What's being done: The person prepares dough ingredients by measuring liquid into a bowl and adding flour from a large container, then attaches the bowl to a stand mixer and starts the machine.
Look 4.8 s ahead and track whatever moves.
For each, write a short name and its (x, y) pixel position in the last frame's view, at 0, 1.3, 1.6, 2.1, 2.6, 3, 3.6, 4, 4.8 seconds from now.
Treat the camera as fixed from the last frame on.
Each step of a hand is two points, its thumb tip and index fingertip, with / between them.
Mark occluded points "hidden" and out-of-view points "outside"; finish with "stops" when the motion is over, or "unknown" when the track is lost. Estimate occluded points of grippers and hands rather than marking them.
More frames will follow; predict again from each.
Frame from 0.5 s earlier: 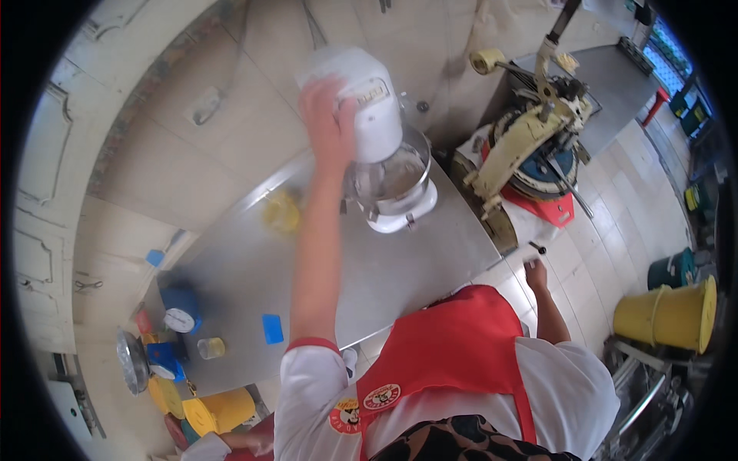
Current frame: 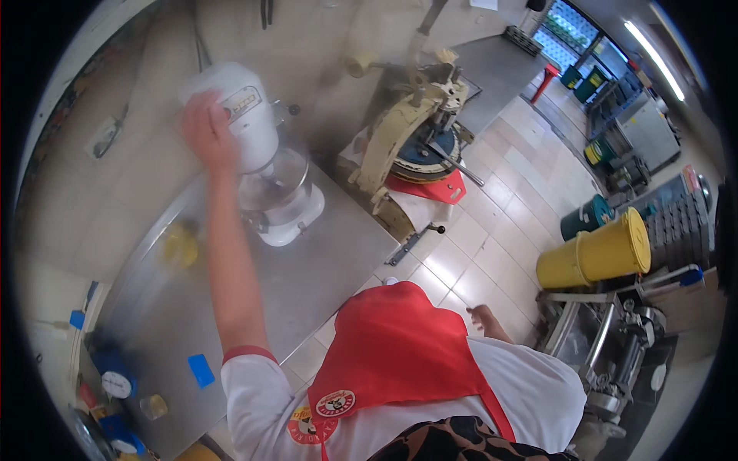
left hand: (215, 106)/(218, 95) (222, 52)/(222, 60) (213, 73)/(212, 78) (246, 75)/(243, 78) (303, 78)/(297, 77) (442, 192)/(446, 195) (481, 225)/(477, 227) (498, 216)/(495, 218) (529, 170)/(526, 171)
right hand: (466, 311)/(469, 317) (440, 268)/(444, 274) (450, 258)/(452, 264) (471, 267)/(472, 272) (483, 281)/(483, 284) (504, 326)/(502, 330) (523, 338)/(519, 342) (546, 306)/(542, 311) (576, 197)/(573, 201)

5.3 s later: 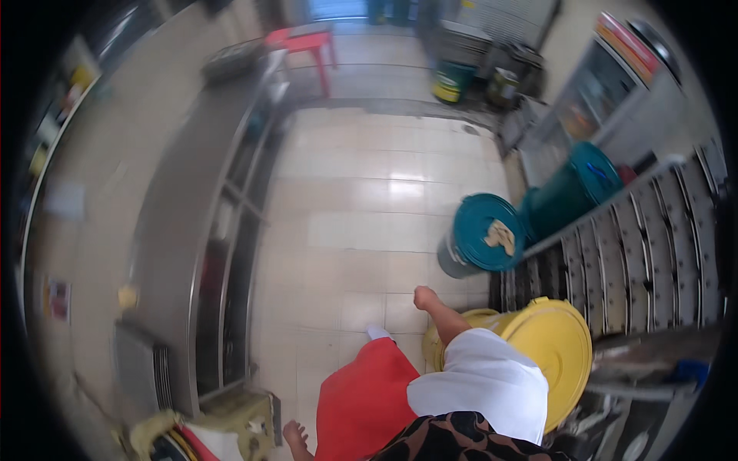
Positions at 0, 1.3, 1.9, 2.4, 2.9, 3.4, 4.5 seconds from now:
left hand: (291, 418)/(292, 419) outside outside outside unknown
right hand: (417, 297)/(418, 297) (259, 455)/(256, 453) outside outside outside unknown

